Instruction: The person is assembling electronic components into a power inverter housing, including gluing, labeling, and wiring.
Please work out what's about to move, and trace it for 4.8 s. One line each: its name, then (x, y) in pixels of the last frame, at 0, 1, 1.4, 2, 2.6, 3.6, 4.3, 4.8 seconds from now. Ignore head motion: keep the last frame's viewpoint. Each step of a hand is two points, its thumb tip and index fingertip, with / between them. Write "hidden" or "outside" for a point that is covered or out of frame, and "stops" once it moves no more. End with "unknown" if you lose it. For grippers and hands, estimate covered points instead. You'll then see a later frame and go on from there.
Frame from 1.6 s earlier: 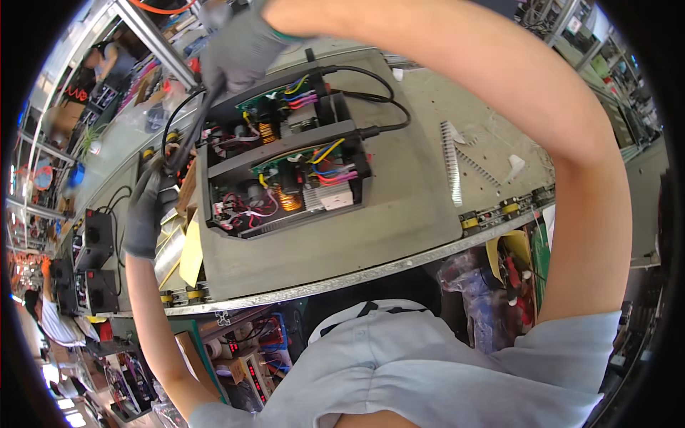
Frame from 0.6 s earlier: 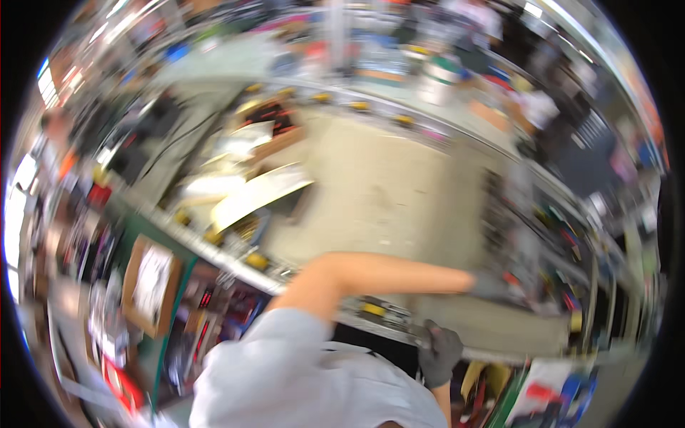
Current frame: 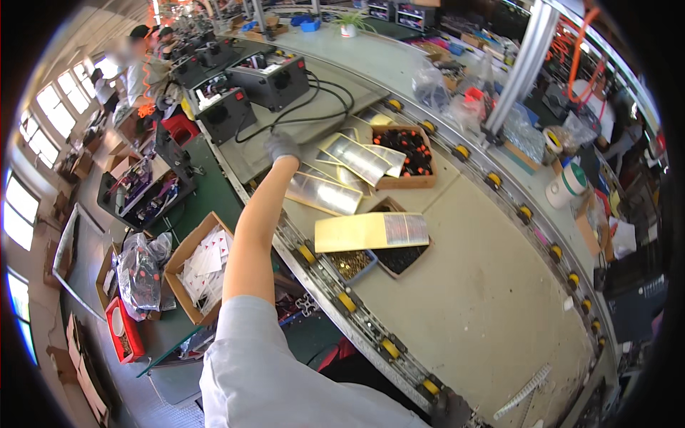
gray conveyor pallet: (284, 123) (364, 205) (420, 278) (465, 308) (479, 314) stops
open gray inverter housing: (268, 80) (339, 143) (420, 224) (511, 283) (543, 317) (526, 289) (589, 349) (589, 349)
open gray inverter housing: (222, 109) (263, 174) (331, 235) (468, 379) stops
yellow label backing strip: (370, 231) (370, 231) (370, 231) (370, 231) (370, 231) (382, 226) (568, 257) (544, 344)
silver printed label: (417, 228) (417, 228) (417, 228) (417, 228) hidden (415, 224) (513, 341) (555, 328)
silver printed label: (396, 229) (396, 229) (396, 229) (396, 229) hidden (395, 226) (530, 311) (531, 333)
left hand: (305, 147)/(299, 139) (377, 276)/(372, 263) (433, 383)/(441, 369) (436, 415)/(470, 387) (425, 281)/(434, 239) (376, 227)/(382, 205) (538, 307)/(539, 276) (544, 328)/(563, 313)
right hand: (441, 400)/(447, 392) (436, 309)/(428, 308) (470, 352)/(466, 346) (516, 411)/(515, 402) (542, 339)/(561, 317) (549, 304)/(561, 293) (574, 298)/(580, 278) (562, 323)/(565, 305)

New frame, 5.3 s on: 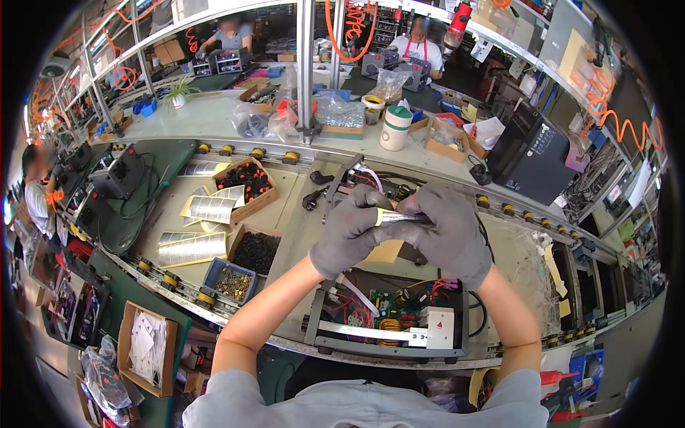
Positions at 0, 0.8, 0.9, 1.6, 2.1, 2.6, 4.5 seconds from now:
yellow label backing strip: (391, 233) (397, 223) (397, 226) (440, 186) (401, 224) (405, 224) (527, 260)
silver printed label: (400, 216) (410, 210) (402, 210) (455, 139) (387, 217) (395, 213) (400, 216)
silver printed label: hidden hidden hidden (445, 177) (397, 223) (403, 224) (514, 274)
left hand: (393, 237)/(399, 220) (404, 231)/(410, 213) (406, 233)/(412, 214) (385, 206)/(389, 185) (388, 198)/(395, 187) (388, 196)/(392, 187) (513, 267)/(519, 237)
right hand: (396, 235)/(410, 212) (407, 228)/(425, 212) (409, 229)/(426, 217) (462, 170)/(457, 169) (403, 229)/(410, 226) (411, 221)/(418, 221) (543, 229)/(551, 221)

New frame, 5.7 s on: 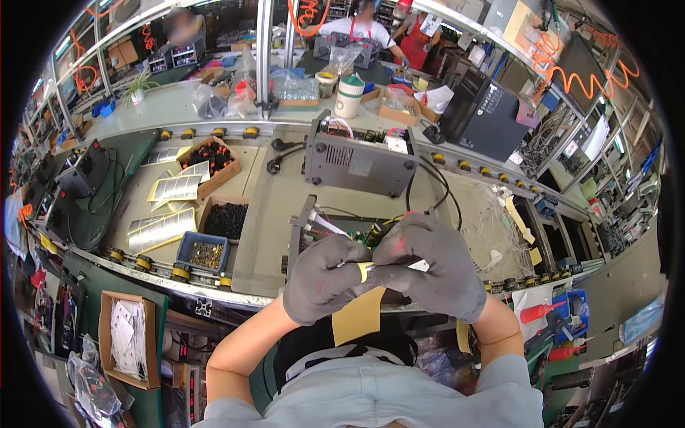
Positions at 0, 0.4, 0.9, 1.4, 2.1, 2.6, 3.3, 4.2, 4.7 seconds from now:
yellow label backing strip: (359, 305) (361, 313) (367, 306) (392, 294) (404, 318) (429, 335) (432, 338) (428, 338) (420, 336)
silver printed label: (391, 266) (371, 270) (379, 262) (364, 234) (348, 285) (356, 295) (359, 285) (359, 285) (354, 277)
left hand: (374, 283)/(365, 274) (365, 286)/(364, 275) (366, 274)/(366, 265) (368, 254)/(367, 236) (343, 316)/(350, 308) (333, 318)/(335, 313) (339, 318)/(341, 313) (348, 316)/(349, 309) (352, 289)/(355, 280)
right hand: (377, 284)/(388, 259) (360, 288)/(379, 263) (361, 277)/(380, 255) (366, 233)/(373, 223) (359, 287)/(369, 266) (367, 298)/(377, 292) (364, 285)/(383, 287) (362, 283)/(384, 288) (379, 304)/(398, 295)

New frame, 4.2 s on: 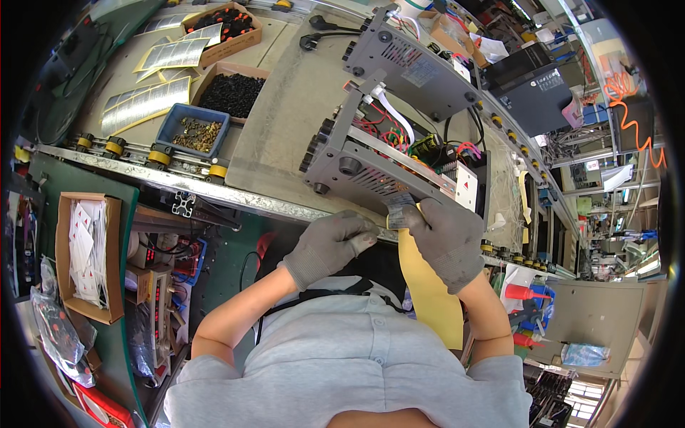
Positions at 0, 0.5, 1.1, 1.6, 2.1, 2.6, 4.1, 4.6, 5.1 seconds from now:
open gray inverter housing: (417, 66) (417, 66) (417, 66) (417, 66) (417, 66) (420, 64) (385, 89) (382, 91) (412, 86)
open gray inverter housing: (394, 155) (394, 155) (394, 155) (401, 163) (392, 170) (402, 173) (409, 161) stops
yellow label backing strip: (426, 280) (417, 276) (499, 158) (503, 149) stops
blue hot glue gun: hidden hidden hidden hidden hidden hidden (558, 286) (515, 324) (530, 332)
left hand: (373, 241)/(373, 232) (387, 210)/(393, 201) (454, 279)/(467, 262) (418, 129)/(418, 127) (390, 145)/(396, 145) (396, 156)/(394, 150) (392, 63)/(393, 56) (391, 64)/(379, 54) (404, 76)/(401, 76)
right hand: (408, 208)/(427, 221) (418, 238)/(439, 233) (543, 157)/(551, 152) (448, 180)/(430, 167) (432, 183)/(424, 178) (456, 78)/(454, 63) (518, 269)/(525, 253) (512, 333)/(515, 333) (527, 333)/(524, 332)

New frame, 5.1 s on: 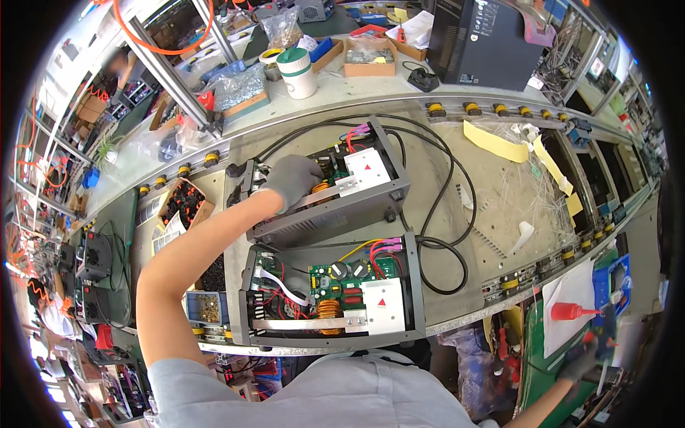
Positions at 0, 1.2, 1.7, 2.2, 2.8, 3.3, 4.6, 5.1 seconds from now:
blue hot glue gun: (601, 334) (340, 148) (345, 133) (398, 285) (369, 283) (630, 314) hidden hidden
left hand: (317, 179)/(318, 177) (245, 166)/(248, 149) (232, 190)/(233, 170) (206, 242)/(203, 217) (194, 269)/(189, 245) (198, 261)/(198, 246) (213, 304)/(210, 301) (202, 299)/(205, 291)
right hand: (597, 339)/(594, 336) (362, 167)/(361, 146) (369, 155)/(369, 129) (414, 312)/(398, 269) (392, 309)/(386, 279) (614, 335)/(619, 320) outside unknown

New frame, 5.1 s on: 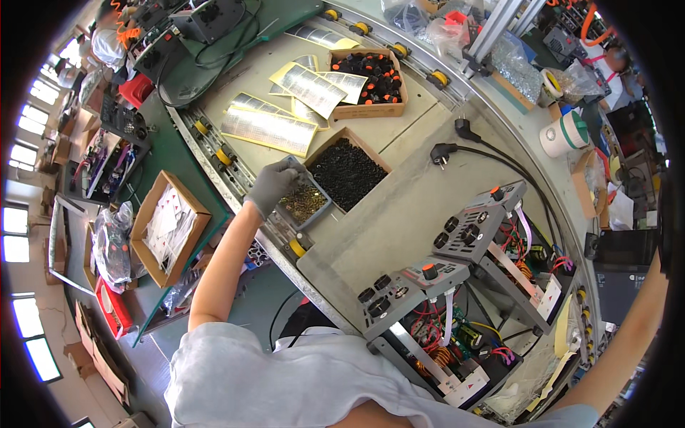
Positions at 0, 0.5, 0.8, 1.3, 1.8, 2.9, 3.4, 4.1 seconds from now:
red pneumatic screwdriver: hidden hidden hidden hidden hidden (631, 327) (627, 313) (625, 298)
small brass screws: (296, 179) (326, 182) (534, 244) (561, 276) (567, 273) hidden hidden hidden
yellow ground wire: (537, 237) (537, 237) (537, 237) (537, 237) (537, 237) (542, 239) (554, 240) (547, 245)
left hand: (291, 174)/(301, 170) (316, 167)/(329, 160) (536, 233)/(540, 237) (566, 265)/(561, 277) (571, 262)/(563, 275) (531, 233)/(529, 222) (545, 234)/(535, 232) (534, 240)/(529, 239)

